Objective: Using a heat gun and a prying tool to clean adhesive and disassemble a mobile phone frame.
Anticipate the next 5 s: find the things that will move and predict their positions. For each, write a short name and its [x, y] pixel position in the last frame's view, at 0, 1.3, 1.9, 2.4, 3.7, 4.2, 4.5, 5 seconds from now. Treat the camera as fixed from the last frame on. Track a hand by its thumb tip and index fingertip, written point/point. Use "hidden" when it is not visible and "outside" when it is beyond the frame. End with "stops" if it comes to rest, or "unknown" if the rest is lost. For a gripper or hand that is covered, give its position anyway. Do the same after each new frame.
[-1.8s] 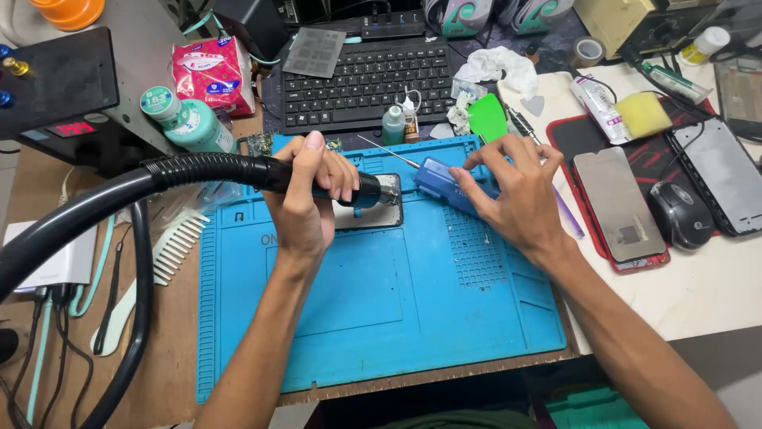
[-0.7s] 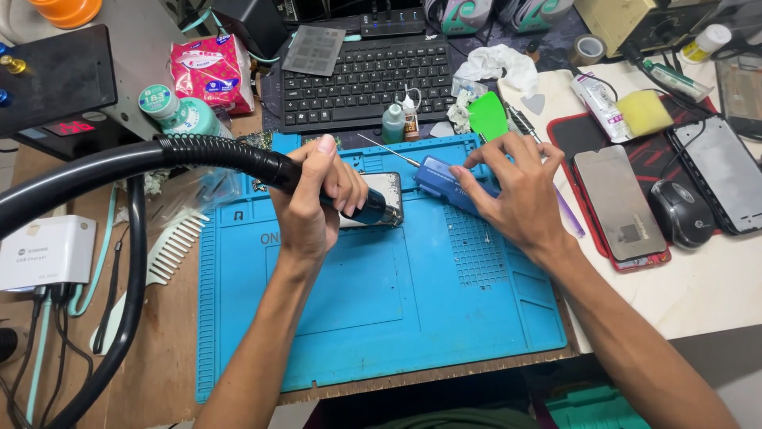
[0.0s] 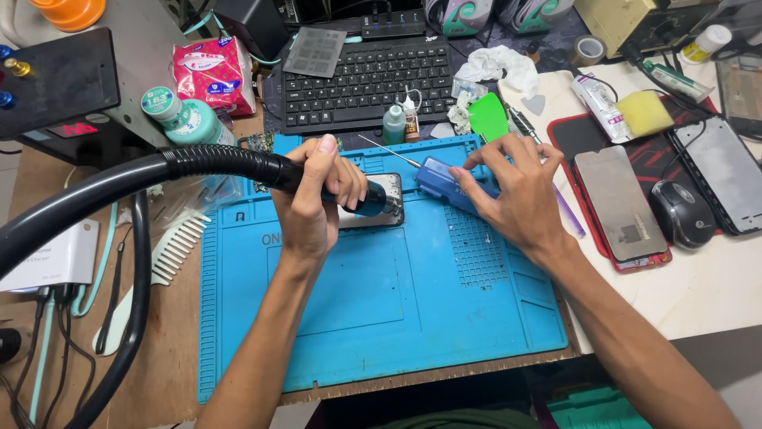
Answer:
black heat gun with hose: [326, 186] [323, 177] [324, 180] [327, 184] [330, 186] [324, 179] [321, 175] [314, 173]
blue adhesive removal tool with metal rod: [458, 188] [470, 178] stops
left hand: [332, 138]/[339, 191] [327, 136]/[335, 180] [326, 137]/[336, 184] [328, 137]/[337, 190] [334, 139]/[344, 193] [323, 135]/[334, 180] [318, 132]/[330, 175] [314, 132]/[326, 173]
right hand: [456, 170]/[470, 169] [452, 193]/[452, 149] [453, 184]/[459, 149] stops

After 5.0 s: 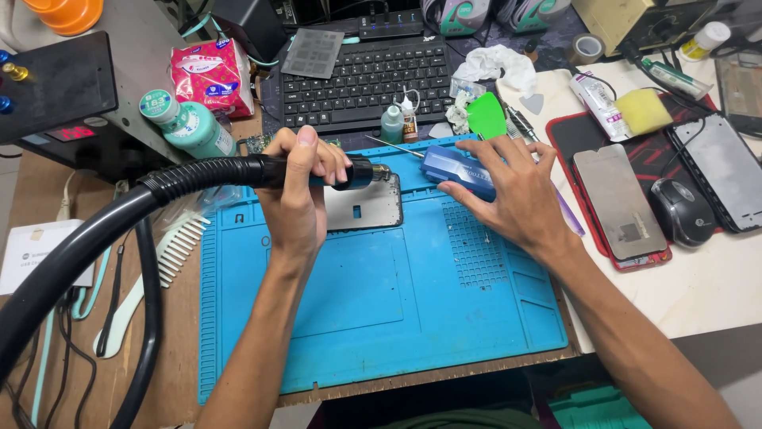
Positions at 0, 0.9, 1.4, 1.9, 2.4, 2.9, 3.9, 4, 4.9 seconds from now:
black heat gun with hose: [310, 172] [310, 173] [319, 178] [322, 184] [324, 185] [322, 183] [320, 173] [318, 171] [303, 171]
left hand: [309, 131]/[322, 172] [311, 133]/[322, 175] [317, 135]/[328, 177] [321, 140]/[333, 186] [324, 141]/[336, 192] [323, 139]/[334, 188] [318, 135]/[330, 174] [318, 135]/[329, 171] [303, 131]/[313, 171]

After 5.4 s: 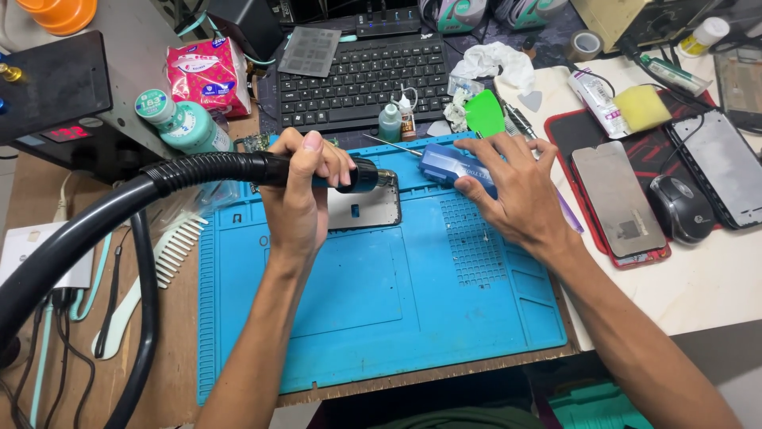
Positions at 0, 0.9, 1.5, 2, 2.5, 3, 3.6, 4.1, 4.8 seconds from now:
black heat gun with hose: [314, 172] [319, 181] [321, 182] [300, 172] [187, 160] outside outside outside outside
left hand: [314, 134]/[324, 172] [319, 138]/[328, 183] [320, 139]/[330, 185] [276, 135]/[307, 167] [114, 168]/[168, 143] outside outside outside [5, 214]/[83, 194]
right hand: [453, 179]/[458, 146] [454, 178]/[459, 145] [456, 178]/[460, 145] [454, 178]/[459, 147] [367, 257]/[372, 254] [194, 344]/[157, 342] [178, 376]/[218, 320] [233, 354]/[248, 310] [330, 244]/[309, 185]

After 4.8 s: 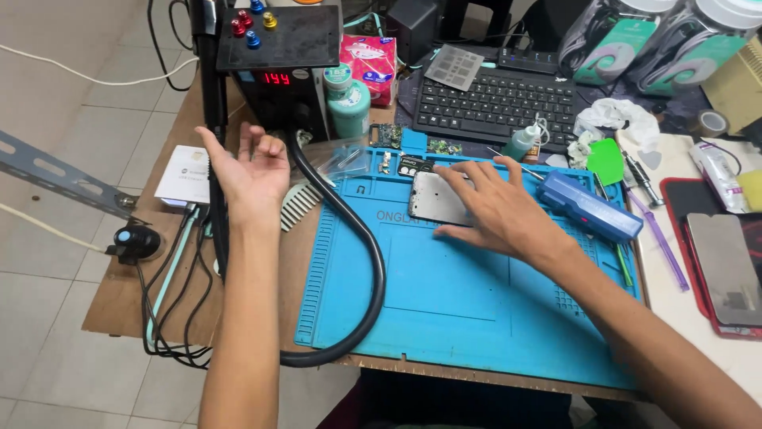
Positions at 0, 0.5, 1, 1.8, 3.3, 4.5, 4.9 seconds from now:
silver phone frame with black rim: [457, 201] [456, 197] [486, 188] [451, 128] [465, 135] [459, 127] [464, 131]
left hand: [197, 127]/[242, 131] [383, 144]/[381, 137] [500, 172]/[478, 162] [471, 94]/[449, 98] [487, 119]/[488, 108] [471, 103]/[471, 99] [479, 110]/[483, 109]
right hand: [440, 231]/[438, 175] [453, 221]/[460, 164] [495, 201]/[510, 144] [552, 209]/[567, 176] [559, 233]/[572, 197] stops

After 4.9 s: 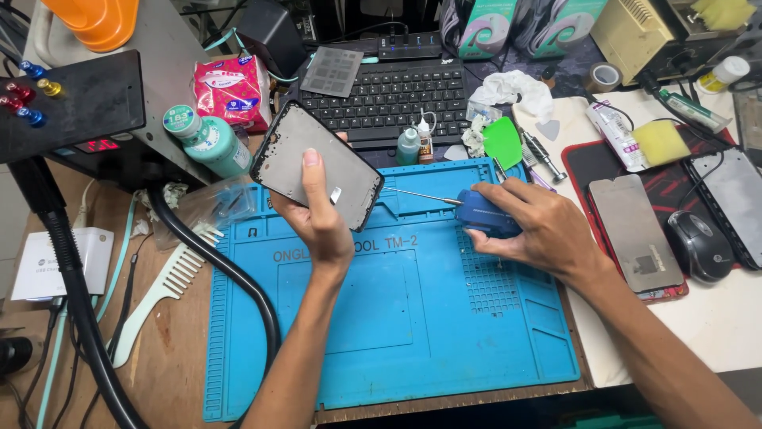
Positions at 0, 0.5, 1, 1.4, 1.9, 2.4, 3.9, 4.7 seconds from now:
blue adhesive removal tool with metal rod: [494, 216] [492, 216] [492, 217] [489, 221] [491, 219] [491, 218] [483, 229] [480, 230]
left hand: [310, 150]/[317, 146] [322, 151]/[329, 141] [319, 156]/[331, 139] [320, 155]/[332, 139] [321, 154]/[331, 141] [309, 157]/[322, 140] [285, 149]/[279, 145] [288, 153]/[292, 144]
right hand: [467, 234]/[474, 191] [466, 235]/[472, 192] [465, 236]/[473, 193] [462, 241]/[470, 198] [462, 239]/[471, 195] [464, 238]/[471, 195] [458, 249]/[463, 210] [456, 253]/[462, 211]

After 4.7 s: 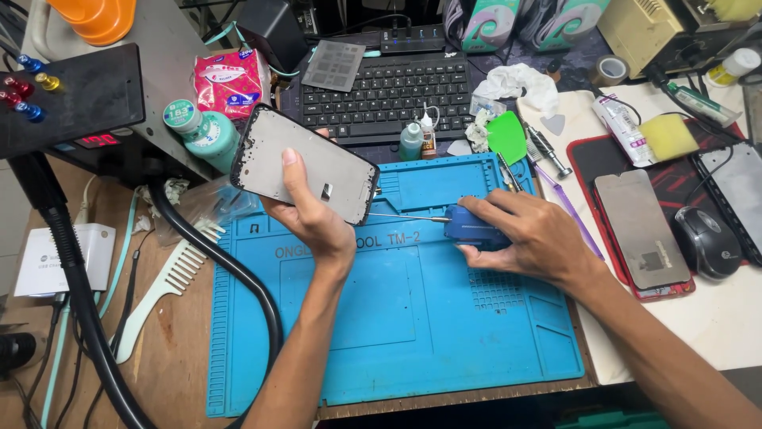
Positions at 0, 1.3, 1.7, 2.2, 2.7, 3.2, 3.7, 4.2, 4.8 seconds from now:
silver phone frame with black rim: [305, 164] [306, 167] [309, 169] [309, 169] [302, 167] [305, 166] [327, 167] [346, 151] [357, 147]
blue adhesive removal tool with metal rod: [483, 226] [483, 226] [483, 227] [483, 228] [487, 222] [485, 226] [511, 201] [511, 209] [507, 216]
left hand: [289, 148]/[292, 138] [292, 162]/[301, 148] [290, 167]/[291, 147] [296, 163]/[295, 139] [287, 154]/[289, 136] [284, 153]/[285, 135] [281, 142]/[313, 131] [306, 127]/[356, 109] [326, 127]/[358, 110]
right hand: [459, 249]/[465, 207] [459, 250]/[466, 206] [458, 251]/[465, 208] [458, 251]/[465, 208] [464, 245]/[471, 202] [461, 249]/[468, 207] [487, 221]/[491, 175] [492, 231]/[491, 186] [488, 237]/[487, 192]

